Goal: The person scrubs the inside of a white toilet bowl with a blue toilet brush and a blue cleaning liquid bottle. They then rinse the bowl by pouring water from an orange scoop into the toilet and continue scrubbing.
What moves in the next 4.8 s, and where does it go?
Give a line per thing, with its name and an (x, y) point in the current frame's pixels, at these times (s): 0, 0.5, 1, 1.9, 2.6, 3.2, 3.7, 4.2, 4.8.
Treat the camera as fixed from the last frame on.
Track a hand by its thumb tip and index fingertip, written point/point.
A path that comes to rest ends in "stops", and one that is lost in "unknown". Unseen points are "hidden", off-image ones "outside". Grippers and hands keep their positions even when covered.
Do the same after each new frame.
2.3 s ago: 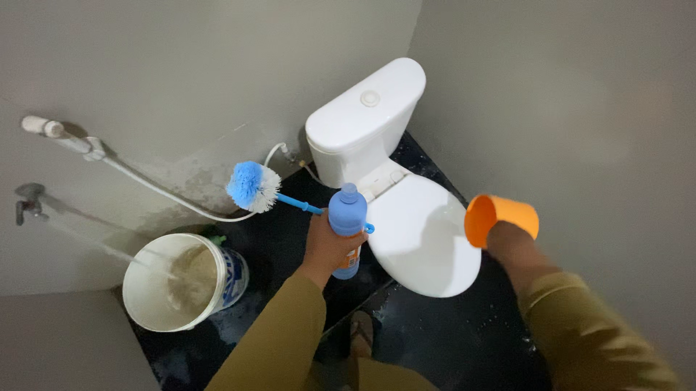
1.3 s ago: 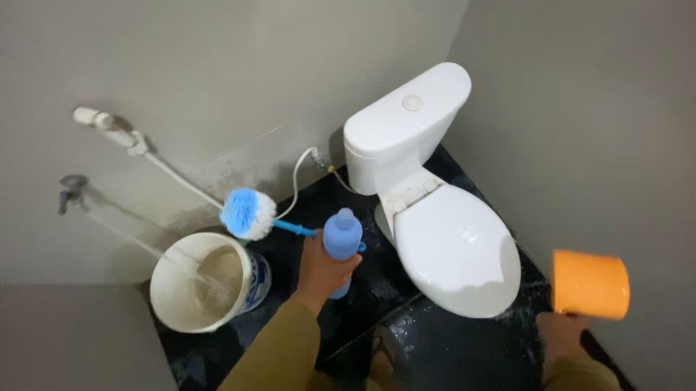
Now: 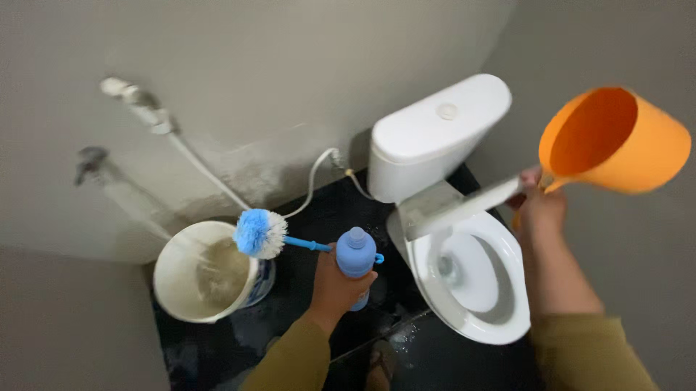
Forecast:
orange water scoop: (614, 141) (468, 116) (211, 268) (228, 277) (171, 260) (301, 253) (474, 272) (549, 288) (546, 368)
blue cleaning liquid bottle: (356, 262) (229, 292) (118, 340) (78, 355) (86, 361) (245, 310) (384, 304) (412, 305) (419, 306)
blue and white toilet brush: (286, 240) (137, 311) outside outside outside (155, 310) (314, 265) (347, 261) (354, 260)
white toilet lid: (461, 207) (425, 193) hidden hidden hidden (464, 193) stops
left hand: (374, 276)/(353, 246) (254, 297)/(222, 276) (150, 339)/(109, 329) (103, 354)/(69, 348) (115, 357)/(77, 350) (270, 322)/(249, 296) (402, 327)/(386, 296) (427, 331)/(408, 289) (436, 332)/(414, 285)
right hand: (530, 179)/(535, 176) (453, 153)/(452, 157) (246, 277)/(260, 282) (224, 299)/(238, 299) (202, 281)/(212, 286) (336, 289)/(342, 292) (484, 288)/(490, 299) (547, 310)/(549, 305) (521, 350)/(514, 337)

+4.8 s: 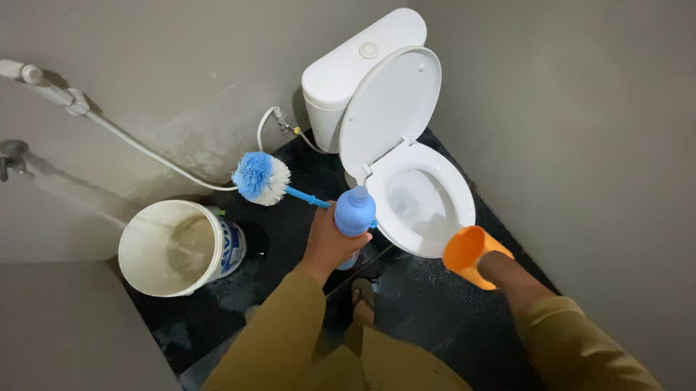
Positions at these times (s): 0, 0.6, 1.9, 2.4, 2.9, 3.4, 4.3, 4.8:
orange water scoop: (472, 253) (479, 217) (333, 55) (333, 52) (324, 38) stops
blue cleaning liquid bottle: (353, 219) (341, 226) (310, 240) (329, 254) (383, 266) (371, 221) (355, 207) (344, 204)
blue and white toilet brush: (287, 190) (272, 199) (235, 211) (265, 208) (350, 198) (408, 177) (400, 154) (379, 171)
left hand: (370, 237)/(347, 203) (357, 242)/(337, 214) (328, 262)/(307, 225) (341, 282)/(332, 235) (378, 294)/(386, 252) (384, 237)/(373, 214) (371, 219)/(355, 198) (364, 216)/(348, 196)
right hand: (455, 247)/(450, 240) (454, 214)/(456, 211) (351, 87)/(352, 92) (361, 76)/(379, 72) (387, 257)/(378, 251) (416, 221)/(418, 204) (400, 203)/(404, 182) (398, 216)/(400, 197)

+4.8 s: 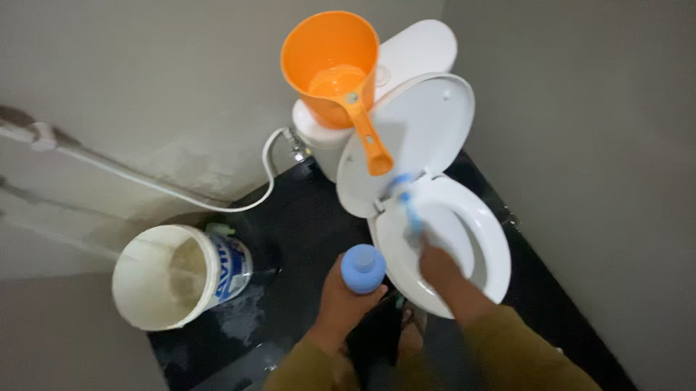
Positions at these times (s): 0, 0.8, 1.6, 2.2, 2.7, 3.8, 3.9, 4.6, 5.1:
blue cleaning liquid bottle: (362, 270) (373, 257) (364, 281) (353, 276) (348, 279) (341, 274) (342, 277) (342, 273) (374, 277)
blue and white toilet brush: (408, 204) (481, 204) (419, 277) (470, 321) (420, 272) (366, 235) (371, 260) (385, 231) (463, 275)
left hand: (387, 289)/(367, 259) (400, 274)/(376, 244) (379, 308)/(368, 274) (370, 302)/(359, 267) (368, 306)/(357, 273) (366, 296)/(352, 269) (364, 298)/(350, 268) (365, 295)/(348, 265) (394, 301)/(382, 269)
right hand: (430, 260)/(432, 235) (518, 255)/(518, 228) (426, 330)/(425, 328) (429, 353)/(446, 342) (417, 314)/(427, 297) (382, 308)/(385, 273) (383, 300)/(388, 277) (396, 289)/(399, 266) (491, 306)/(490, 298)

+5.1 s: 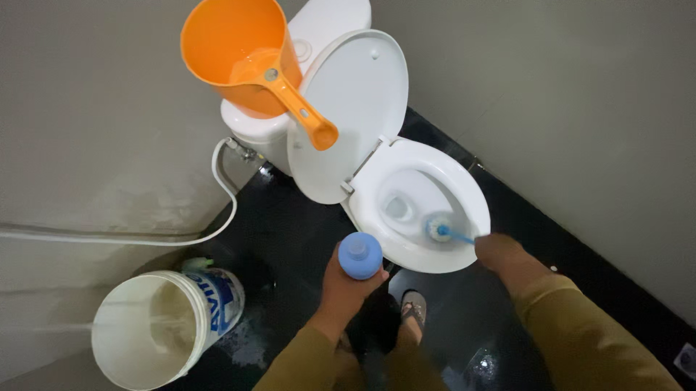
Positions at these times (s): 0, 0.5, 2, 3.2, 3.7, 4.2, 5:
blue cleaning liquid bottle: (360, 257) (376, 246) (382, 259) (409, 251) (367, 194) (356, 182) (410, 224)
blue and white toilet brush: (449, 232) (456, 208) (516, 228) (540, 89) (477, 52) (475, 186) (471, 234)
white toilet seat: (421, 206) (421, 206) (421, 206) (426, 169) (394, 117) (374, 105) (370, 129)
left hand: (386, 274)/(366, 247) (403, 259)/(379, 234) (406, 275)/(386, 245) (431, 274)/(401, 221) (392, 215)/(333, 165) (383, 201)/(330, 158) (402, 251)/(388, 228)
right hand: (483, 253)/(480, 246) (477, 255)/(478, 252) (485, 259)/(490, 264) (468, 181)/(480, 188) (459, 146)/(444, 143) (491, 254)/(492, 251) (515, 321)/(501, 310)

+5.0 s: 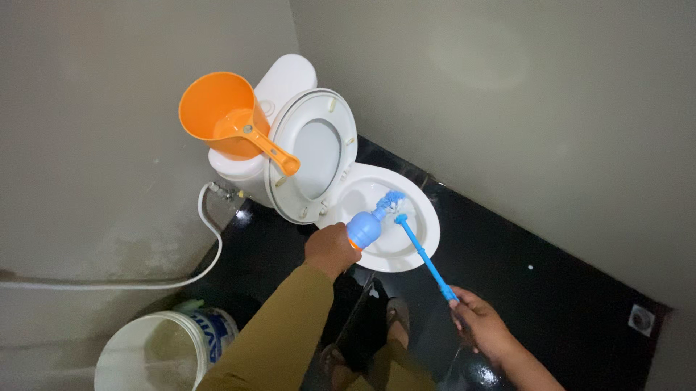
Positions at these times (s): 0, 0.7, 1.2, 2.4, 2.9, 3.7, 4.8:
blue cleaning liquid bottle: (359, 232) (314, 251) (309, 247) (299, 243) (283, 246) (278, 262) (309, 263)
blue and white toilet brush: (411, 234) (404, 250) (352, 154) (336, 151) (322, 205) (320, 214) (338, 224)
left hand: (355, 255)/(343, 238) (323, 256)/(321, 246) (325, 261)/(309, 242) (320, 254)/(297, 236) (303, 258)/(278, 240) (298, 274)/(275, 253) (327, 273)/(309, 256)
right hand: (452, 298)/(445, 293) (447, 324)/(439, 309) (368, 208)/(365, 196) (351, 202)/(351, 181) (335, 234)/(331, 226) (328, 251)/(327, 235) (359, 254)/(358, 242)

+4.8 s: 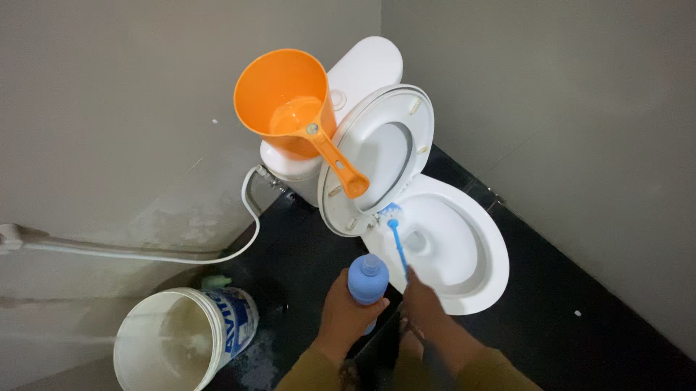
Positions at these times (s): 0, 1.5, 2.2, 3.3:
blue cleaning liquid bottle: (368, 283) (392, 288) (398, 305) (364, 310)
blue and white toilet brush: (396, 234) (481, 285) (499, 309) (416, 267)
left hand: (387, 301)/(368, 274) (409, 308)/(391, 276) (413, 329)/(396, 294) (383, 330)/(364, 297)
right hand: (414, 273)/(413, 258) (501, 337)/(506, 317) (505, 377)/(509, 359) (442, 323)/(441, 293)

